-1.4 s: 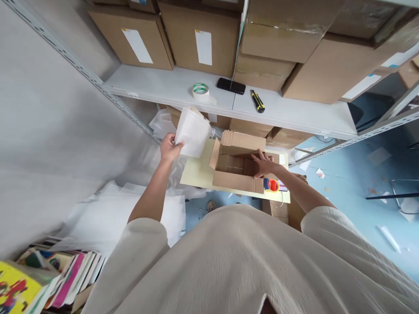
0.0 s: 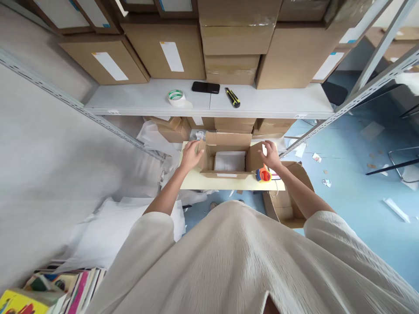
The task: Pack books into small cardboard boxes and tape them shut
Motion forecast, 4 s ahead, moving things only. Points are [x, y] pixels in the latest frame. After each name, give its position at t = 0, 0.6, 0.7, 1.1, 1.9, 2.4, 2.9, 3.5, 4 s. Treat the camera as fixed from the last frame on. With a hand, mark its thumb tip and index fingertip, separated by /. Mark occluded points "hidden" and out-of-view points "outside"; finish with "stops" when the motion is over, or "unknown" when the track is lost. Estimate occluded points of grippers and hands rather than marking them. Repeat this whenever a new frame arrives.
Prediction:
blue and orange tape dispenser: [263, 174] [263, 174] [263, 174] [263, 174] [263, 174] [262, 169] [262, 170] [269, 157] [243, 147]
left hand: [202, 151]/[202, 143] [211, 169]/[211, 159] [211, 164]/[210, 158] [217, 157]/[213, 141] [213, 161]/[220, 152] [221, 170]/[219, 158] [222, 170]/[218, 157] [222, 170]/[220, 156] [223, 170]/[222, 157]
right hand: [258, 151]/[260, 140] [248, 147]/[245, 148] [248, 146]/[245, 149] [247, 145]/[249, 141] [247, 160]/[245, 151] [261, 168]/[260, 167] [258, 176]/[259, 177] [278, 161]/[274, 161] [254, 140]/[253, 145]

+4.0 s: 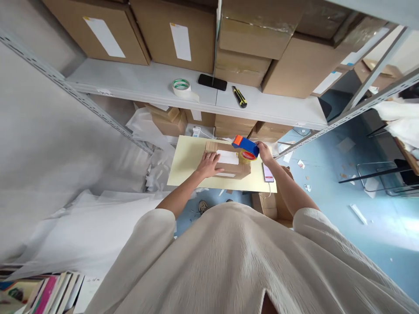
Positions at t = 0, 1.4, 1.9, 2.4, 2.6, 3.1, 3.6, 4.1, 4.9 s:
blue and orange tape dispenser: [247, 147] [258, 151] [250, 148] [241, 150] [240, 147] [239, 147] [221, 149] [213, 151] [211, 150]
left hand: [223, 169]/[221, 155] [239, 145]/[236, 141] [227, 146]/[224, 139] [227, 151]/[220, 144] [225, 147]/[218, 138] [201, 145]/[194, 138] [195, 153]/[187, 146] [195, 157]/[189, 151] [202, 159]/[199, 156]
right hand: [257, 141]/[255, 147] [247, 161]/[254, 155] [243, 158]/[249, 150] [241, 159]/[246, 150] [239, 157]/[244, 148] [243, 157]/[247, 149] [235, 158]/[237, 150] [232, 158]/[234, 151] [232, 158]/[233, 151]

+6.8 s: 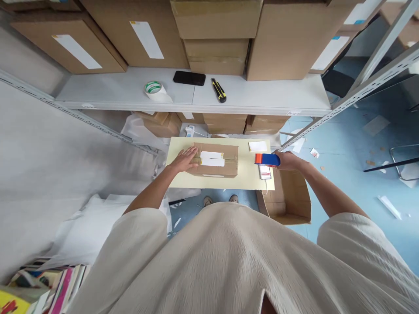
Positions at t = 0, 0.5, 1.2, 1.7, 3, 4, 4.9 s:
small cardboard box with white labels: [213, 160] [213, 160] [212, 159] [214, 160] [209, 166] [206, 152] [205, 153]
blue and orange tape dispenser: [267, 160] [257, 161] [251, 166] [251, 162] [228, 169] [228, 169] [251, 167]
left hand: [198, 163]/[199, 149] [199, 166]/[200, 148] [197, 165]/[200, 148] [200, 166]/[202, 149] [189, 165]/[189, 157] [202, 161]/[199, 149] [200, 163]/[196, 151]
right hand: [274, 167]/[275, 160] [260, 167]/[258, 160] [252, 172]/[249, 165] [251, 167]/[253, 167] [229, 166]/[233, 156] [222, 156]/[226, 156] [247, 171]/[249, 170]

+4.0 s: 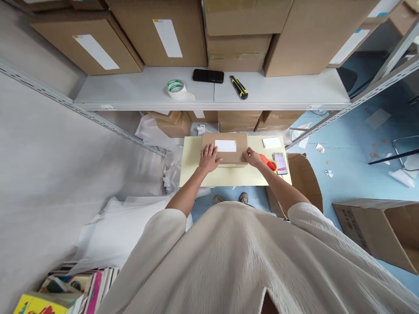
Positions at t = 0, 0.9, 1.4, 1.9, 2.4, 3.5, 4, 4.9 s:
blue and orange tape dispenser: [268, 163] [276, 160] [275, 146] [234, 140] [230, 140] [288, 162] [276, 168] [271, 168]
left hand: [221, 158]/[217, 147] [219, 160]/[213, 148] [220, 159]/[215, 148] [217, 155]/[216, 147] [226, 138]/[224, 136] [249, 140]/[249, 130] [246, 147]/[249, 140] [244, 152]/[243, 151]
right hand: [241, 152]/[244, 152] [264, 166]/[265, 165] [260, 148]/[259, 148] [234, 152]/[240, 145] [237, 154]/[243, 147] [264, 174]/[269, 171] [252, 181]/[256, 179] [248, 182]/[252, 179]

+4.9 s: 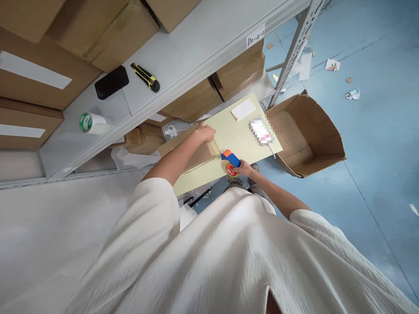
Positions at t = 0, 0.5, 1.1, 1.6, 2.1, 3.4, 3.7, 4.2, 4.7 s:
small cardboard box with white labels: [192, 152] [186, 151] [197, 150] [200, 149] [198, 147] [186, 152] [184, 151] [190, 154] [190, 152]
blue and orange tape dispenser: [231, 161] [232, 158] [236, 161] [237, 157] [235, 147] [227, 148] [235, 156] [228, 159] [228, 153]
left hand: [214, 142]/[215, 139] [214, 154]/[216, 140] [214, 128]/[204, 114] [228, 174]/[229, 149] [227, 162]/[221, 140] [217, 155]/[212, 137] [204, 134]/[192, 124] [201, 136]/[188, 127] [214, 167]/[209, 148]
right hand: [231, 171]/[235, 166] [233, 166]/[235, 163] [237, 167]/[239, 165] [237, 163]/[239, 161] [235, 153]/[237, 151] [226, 154]/[229, 153] [235, 161]/[237, 159] [228, 163]/[231, 162] [226, 158]/[231, 157]

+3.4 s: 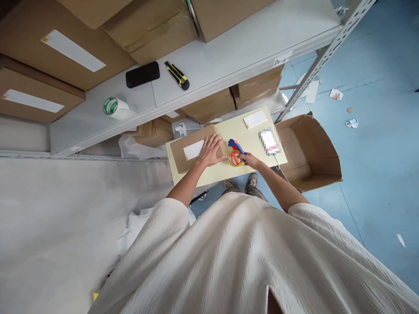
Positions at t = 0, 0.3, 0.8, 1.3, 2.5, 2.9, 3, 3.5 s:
blue and orange tape dispenser: [236, 152] [243, 161] [236, 162] [236, 157] [238, 163] [230, 165] [230, 165] [232, 161]
left hand: [226, 156]/[224, 139] [217, 135]/[207, 124] [214, 136]/[203, 126] [222, 168]/[219, 149] [216, 151]/[212, 139] [216, 155]/[215, 143] stops
right hand: [235, 157]/[237, 157] [242, 165]/[244, 164] [236, 166]/[238, 166] [234, 161]/[238, 161] [238, 169]/[240, 166] [234, 171]/[234, 168] [235, 170]/[233, 167] [238, 166]/[235, 161]

